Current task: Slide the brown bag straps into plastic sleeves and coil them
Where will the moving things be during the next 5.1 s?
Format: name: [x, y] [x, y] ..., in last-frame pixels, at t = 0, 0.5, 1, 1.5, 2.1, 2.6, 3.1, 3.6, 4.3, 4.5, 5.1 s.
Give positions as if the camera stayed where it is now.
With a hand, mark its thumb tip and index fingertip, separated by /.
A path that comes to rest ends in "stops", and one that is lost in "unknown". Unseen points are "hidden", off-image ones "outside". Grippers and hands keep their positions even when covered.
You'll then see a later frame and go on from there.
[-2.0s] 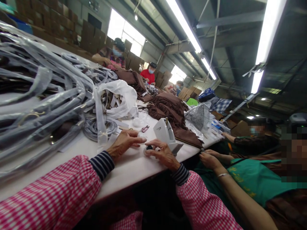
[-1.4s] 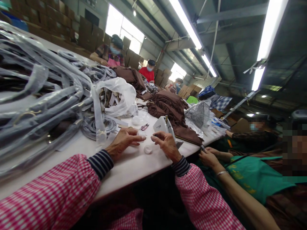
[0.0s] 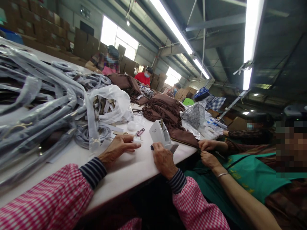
clear tape roll: [137, 141] [139, 145] [136, 149] hidden hidden hidden hidden hidden [139, 151] [142, 145] [145, 142]
black tape dispenser hub: [153, 147] [152, 149] [140, 146] [138, 150] [140, 148] [137, 148] [137, 149] [136, 148] [140, 149] [141, 141] [145, 139]
clear tape roll: hidden [157, 152] hidden hidden hidden hidden hidden hidden [146, 149] stops
left hand: [142, 144]/[138, 146] [143, 149]/[142, 148] [139, 154]/[139, 150] [136, 154]/[140, 152] [138, 155]/[137, 153] [139, 154]/[139, 153] [140, 155]/[138, 153] [142, 155]/[139, 153] [142, 156]/[139, 153] [145, 146]/[143, 149] [145, 140]/[144, 143]
right hand: [156, 151]/[152, 148] [152, 151]/[150, 148] [142, 147]/[143, 144] [139, 152]/[135, 150] [141, 150]/[136, 148] [140, 149]/[136, 149] [140, 150]/[136, 150] [138, 153]/[139, 150] [142, 160]/[143, 146] [139, 152]/[141, 140] [138, 147]/[144, 135]

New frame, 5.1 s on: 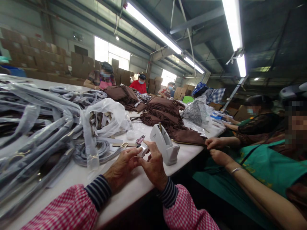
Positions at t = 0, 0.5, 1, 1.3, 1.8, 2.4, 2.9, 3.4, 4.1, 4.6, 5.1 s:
clear tape roll: [143, 150] [152, 153] [148, 159] [147, 158] [147, 159] [147, 161] [142, 155] [136, 148] [139, 147] stops
black tape dispenser hub: [141, 148] [145, 153] [149, 158] [147, 158] [147, 159] [147, 160] [142, 153] [137, 146] [139, 147] [140, 148] [140, 150]
left hand: [142, 148]/[143, 151] [147, 153]/[148, 157] [142, 158]/[144, 154] [145, 160]/[144, 157] [144, 163]/[146, 162] [144, 163]/[144, 161] [144, 159]/[143, 153] [136, 144]/[136, 145] [140, 151]/[140, 145] [140, 150]/[141, 145] [141, 148]/[142, 147]
right hand: [138, 156]/[142, 142] [143, 161]/[145, 146] [149, 168]/[146, 159] [148, 167]/[146, 160] [147, 167]/[144, 162] unknown

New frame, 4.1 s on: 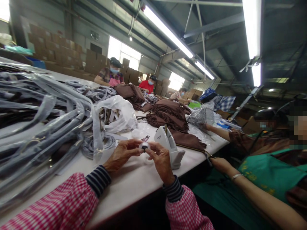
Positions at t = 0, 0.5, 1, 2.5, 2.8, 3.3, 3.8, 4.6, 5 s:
clear tape roll: [144, 148] [145, 149] [144, 150] [142, 151] [143, 151] [142, 154] [141, 157] [143, 151] [144, 152]
black tape dispenser hub: [144, 147] [145, 149] [145, 150] [144, 148] [144, 150] [143, 152] [143, 156] [144, 150] [145, 151]
left hand: [145, 151]/[145, 145] [145, 150]/[146, 145] [146, 149]/[147, 147] [146, 152]/[145, 146] [145, 157]/[145, 145] [142, 160]/[145, 146] [141, 161]/[145, 152] [143, 148]/[142, 149] [144, 148]/[144, 150]
right hand: [146, 149]/[146, 145] [147, 149]/[147, 148] [148, 148]/[147, 150] [149, 155]/[147, 152] [152, 162]/[151, 153] [149, 164]/[150, 152] [147, 162]/[145, 152] [146, 149]/[145, 149] [147, 150]/[147, 150]

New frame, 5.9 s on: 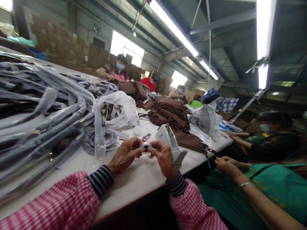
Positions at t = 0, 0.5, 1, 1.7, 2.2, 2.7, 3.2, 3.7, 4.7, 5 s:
clear tape roll: [146, 148] [145, 143] [143, 148] [143, 152] [144, 155] [146, 155] [147, 160] [148, 149] [147, 153] [146, 153]
black tape dispenser hub: [146, 148] [145, 144] [144, 145] [145, 151] [145, 154] [148, 155] [149, 161] [150, 149] hidden hidden
clear tape roll: [151, 158] [151, 158] [151, 158] [150, 153] [147, 153] [150, 154] [151, 160] [153, 149] [150, 154] [148, 153]
left hand: [147, 148]/[144, 149] [146, 145]/[142, 144] [147, 151]/[141, 145] [144, 159]/[143, 148] [143, 162]/[147, 145] [148, 163]/[148, 146] [145, 169]/[148, 145] [150, 150]/[145, 148] [151, 159]/[148, 152] [150, 157]/[147, 152]
right hand: [147, 148]/[148, 147] [147, 145]/[147, 144] [150, 162]/[150, 151] [150, 151]/[149, 144] [148, 159]/[147, 147] [148, 163]/[146, 149] [151, 170]/[147, 155] [150, 159]/[152, 145] [148, 162]/[150, 150] [146, 161]/[148, 152]

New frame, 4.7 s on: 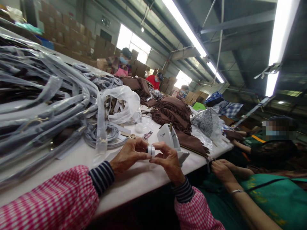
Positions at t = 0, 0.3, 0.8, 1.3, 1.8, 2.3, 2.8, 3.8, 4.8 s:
clear tape roll: [150, 151] [148, 151] [148, 145] [154, 145] [154, 147] [152, 151] [150, 152] [150, 155] [147, 158]
black tape dispenser hub: hidden hidden hidden [155, 149] [155, 149] [153, 153] [150, 152] [149, 155] [147, 158]
clear tape roll: [153, 152] [151, 151] [150, 144] [155, 143] [155, 146] [153, 148] [151, 148] [152, 153] [149, 157]
left hand: [153, 157]/[150, 150] [152, 155]/[149, 150] [151, 144]/[144, 144] [154, 150]/[153, 144] [154, 152]/[152, 154] [152, 154]/[153, 152] [151, 152]/[151, 153] [151, 157]/[152, 151] [145, 162]/[156, 156]
right hand: [149, 160]/[152, 148] [148, 159]/[150, 150] [144, 151]/[150, 138] [153, 151]/[155, 143] [153, 151]/[154, 146] [156, 152]/[153, 149] [154, 150]/[151, 150] [162, 159]/[154, 153] [154, 156]/[148, 154]

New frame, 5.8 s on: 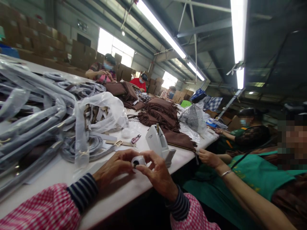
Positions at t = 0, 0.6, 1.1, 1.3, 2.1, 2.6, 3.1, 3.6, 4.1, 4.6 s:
clear tape roll: [138, 163] [162, 133] [161, 134] [160, 136] stops
black tape dispenser hub: [136, 164] [162, 133] [160, 134] hidden hidden hidden hidden hidden hidden hidden
clear tape roll: [141, 161] [164, 132] [162, 133] [161, 135] [163, 135] stops
left hand: [135, 168]/[142, 159] [141, 159]/[140, 155] [141, 163]/[139, 160] stops
right hand: [137, 169]/[138, 157] [165, 131]/[164, 127] [161, 133]/[160, 132] [160, 134]/[159, 133] [166, 137]/[160, 133] [166, 141]/[167, 139] [167, 138]/[165, 140] [167, 137]/[164, 140] [170, 143]/[169, 143] [179, 153]/[178, 156]

